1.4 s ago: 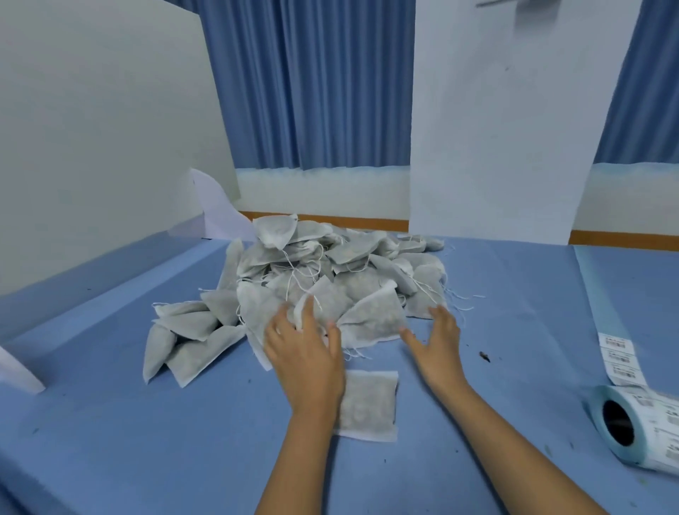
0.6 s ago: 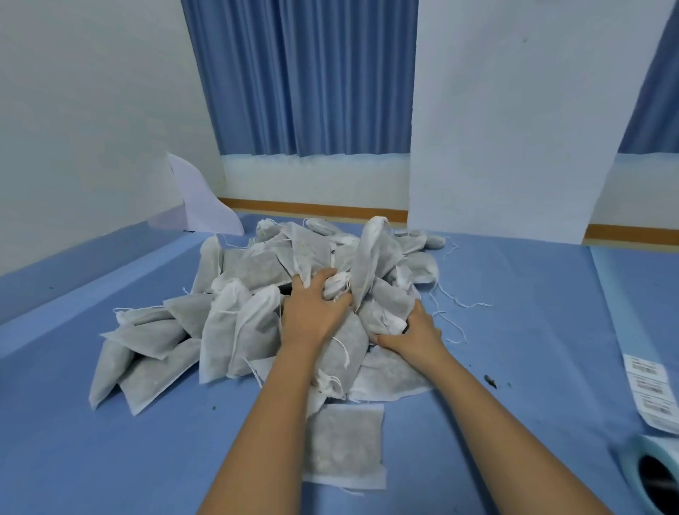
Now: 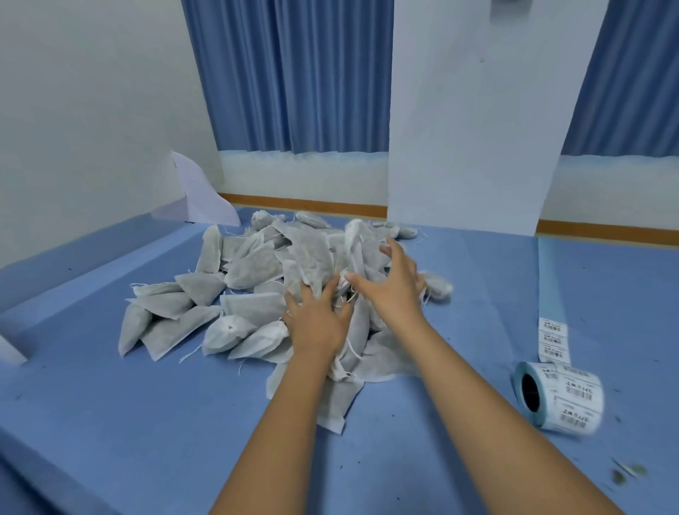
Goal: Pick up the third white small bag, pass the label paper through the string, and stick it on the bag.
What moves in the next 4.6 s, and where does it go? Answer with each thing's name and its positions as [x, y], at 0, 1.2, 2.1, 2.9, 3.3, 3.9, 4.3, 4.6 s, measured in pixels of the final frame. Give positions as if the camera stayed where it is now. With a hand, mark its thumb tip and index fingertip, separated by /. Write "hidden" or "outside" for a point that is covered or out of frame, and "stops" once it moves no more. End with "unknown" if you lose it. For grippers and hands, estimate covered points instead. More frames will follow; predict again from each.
small white drawstring bag: hidden [530, 358] [524, 364] [504, 422] [507, 406] [522, 414] [527, 417] [543, 436]
left hand: [349, 300]/[335, 272] [557, 345]/[541, 346] [556, 355]/[555, 359] [541, 352]/[550, 366] [542, 347]/[557, 347] [562, 356]/[567, 364] [549, 350]/[560, 360] [560, 354]/[582, 367]
right hand: [345, 270]/[384, 237] [551, 364]/[553, 355] [580, 354]/[582, 359] [635, 338]/[623, 341] [548, 367]/[546, 375] [568, 354]/[567, 357] [558, 352]/[569, 361] [572, 350]/[573, 358]

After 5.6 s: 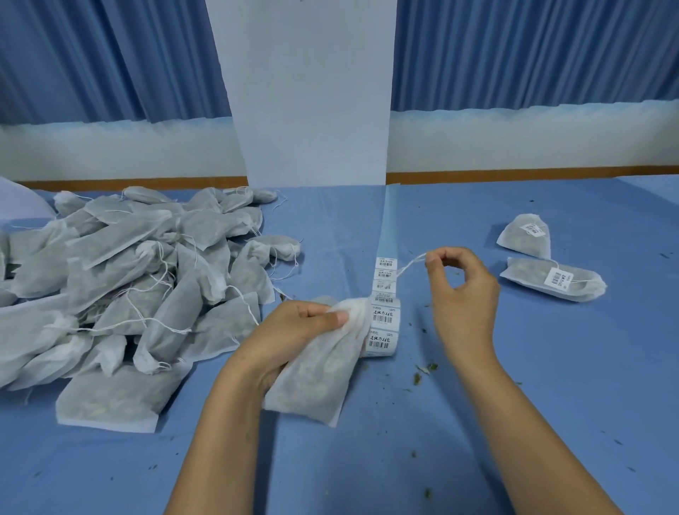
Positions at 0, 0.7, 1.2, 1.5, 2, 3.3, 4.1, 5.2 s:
small white drawstring bag: [321, 364] [322, 302] [317, 238] [350, 242] [367, 243] [309, 227] [453, 324] [428, 304]
white barcode label: hidden hidden [379, 257] [379, 257] [375, 257] [323, 197] [520, 288] [469, 300]
left hand: [348, 319]/[348, 332] [313, 259]/[301, 227] [316, 232]/[323, 217] [345, 247]/[358, 243] [372, 257]/[372, 247] [307, 201]/[311, 194] [445, 297]/[475, 284] [443, 301]/[441, 294]
right hand: [430, 254]/[426, 257] [335, 308]/[333, 312] [404, 266]/[419, 267] [371, 271]/[389, 264] [381, 261]/[370, 262] [403, 244]/[405, 247] [512, 273]/[512, 273] [483, 296]/[473, 334]

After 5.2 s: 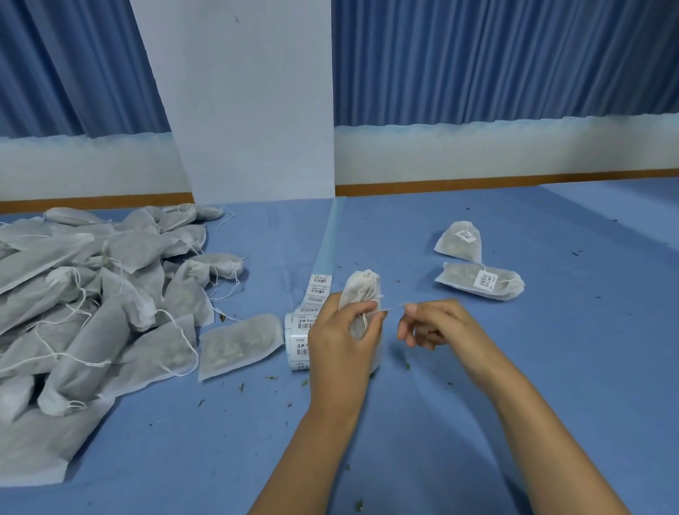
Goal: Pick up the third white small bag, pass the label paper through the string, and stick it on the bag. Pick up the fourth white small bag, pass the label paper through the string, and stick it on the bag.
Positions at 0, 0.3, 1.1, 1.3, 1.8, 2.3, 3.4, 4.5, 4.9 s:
small white drawstring bag: [364, 313] [364, 312] [355, 313] [374, 328] [392, 345] [380, 334] [447, 290] stops
small white drawstring bag: [240, 344] [240, 344] [240, 344] [240, 344] [240, 344] [240, 344] [235, 344] [279, 285] [248, 337]
white barcode label: [395, 308] [394, 305] [423, 301] [425, 291] [391, 317] [382, 310] [457, 295] stops
left hand: [374, 310]/[372, 303] [373, 312]/[368, 302] [378, 306]/[367, 291] [366, 310]/[381, 289] [397, 333]/[393, 286] [373, 315]/[379, 280] [268, 339]/[263, 325] [263, 304]/[287, 257] [285, 321]/[278, 336]
right hand: [404, 303]/[399, 340] [406, 286]/[405, 324] [438, 294]/[447, 308] [437, 282]/[445, 297] [392, 310]/[408, 321] [387, 310]/[397, 304] [438, 311]/[439, 305] [325, 300]/[320, 302] [316, 301]/[313, 307]

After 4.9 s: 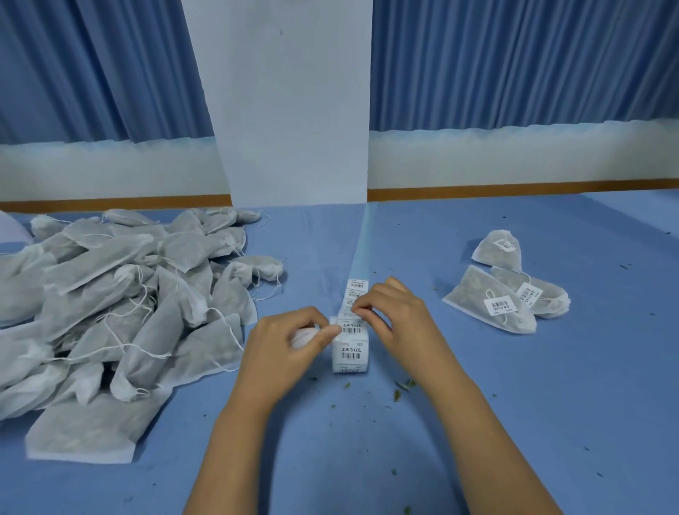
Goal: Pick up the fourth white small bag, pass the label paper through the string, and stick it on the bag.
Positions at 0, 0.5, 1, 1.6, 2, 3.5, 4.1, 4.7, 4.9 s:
small white drawstring bag: [303, 338] [292, 328] [297, 371] [315, 340] [311, 368] [309, 388] [296, 392] [291, 353] [295, 339]
left hand: [336, 324]/[327, 338] [307, 319]/[325, 319] [333, 317]/[344, 321] [348, 331]/[356, 333] [348, 322]/[351, 330] [337, 314]/[349, 321] [338, 339]/[337, 324] [280, 292]/[275, 310] [270, 287]/[256, 302]
right hand: [361, 306]/[359, 312] [371, 303]/[370, 308] [377, 303]/[377, 309] [359, 311]/[357, 316] [352, 314]/[349, 316] [344, 312]/[349, 311] [400, 289]/[393, 293] [299, 346]/[300, 350] [304, 344]/[303, 347]

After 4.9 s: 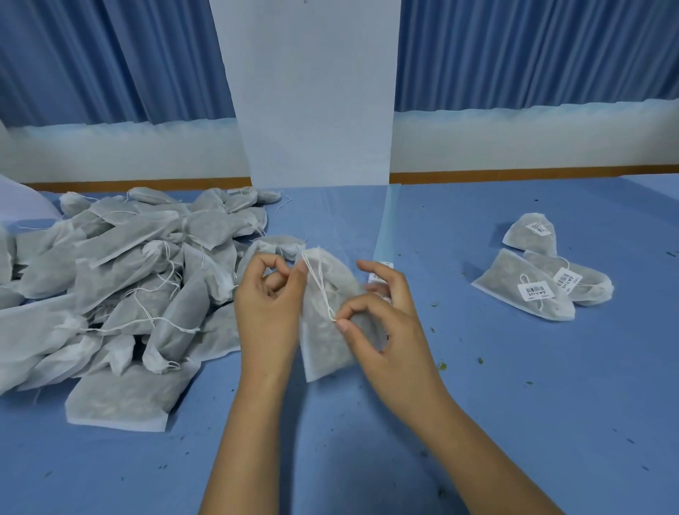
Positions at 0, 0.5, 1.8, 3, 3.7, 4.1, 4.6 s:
small white drawstring bag: [329, 316] [328, 291] [348, 247] [325, 240] [443, 336] [443, 336] [447, 350]
white barcode label: [383, 267] [383, 267] [364, 258] [338, 220] [464, 304] [500, 293] [457, 314]
left hand: [300, 264]/[288, 279] [322, 262]/[330, 243] [342, 249]/[350, 243] [320, 218]/[324, 211] [455, 297]/[463, 297] [446, 300]/[456, 287] [465, 320]/[456, 294]
right hand: [337, 322]/[336, 325] [372, 283]/[371, 279] [369, 255]/[367, 252] [401, 220]/[397, 239] [464, 293]/[458, 272] [506, 287]/[515, 284] [464, 302]/[467, 297]

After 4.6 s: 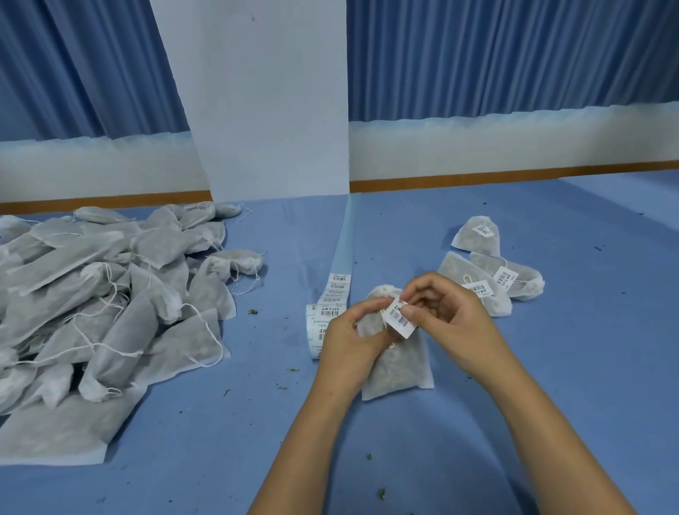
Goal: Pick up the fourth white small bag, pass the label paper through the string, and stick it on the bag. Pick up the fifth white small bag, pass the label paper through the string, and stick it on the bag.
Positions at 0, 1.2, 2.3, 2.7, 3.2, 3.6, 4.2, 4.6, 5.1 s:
small white drawstring bag: [397, 353] [397, 344] [539, 297] stops
small white drawstring bag: [180, 347] [180, 347] [180, 347] [171, 352] [181, 345] [258, 279] [290, 319] [301, 316] [278, 365]
white barcode label: [399, 317] [386, 318] [554, 301] stops
left hand: [404, 324]/[397, 298] [380, 316]/[389, 288] [336, 260]/[329, 246] [222, 337]/[218, 313] [228, 321]/[226, 319] [244, 263]/[251, 254] [202, 291]/[194, 272] [328, 301]/[328, 296] [310, 295]/[316, 309]
right hand: [399, 306]/[400, 302] [389, 315]/[396, 311] [441, 324]/[439, 332] [371, 316]/[362, 326] [368, 302]/[360, 310] [299, 322]/[307, 265] [341, 290]/[326, 298] [339, 294]/[330, 296] [367, 280]/[357, 286]

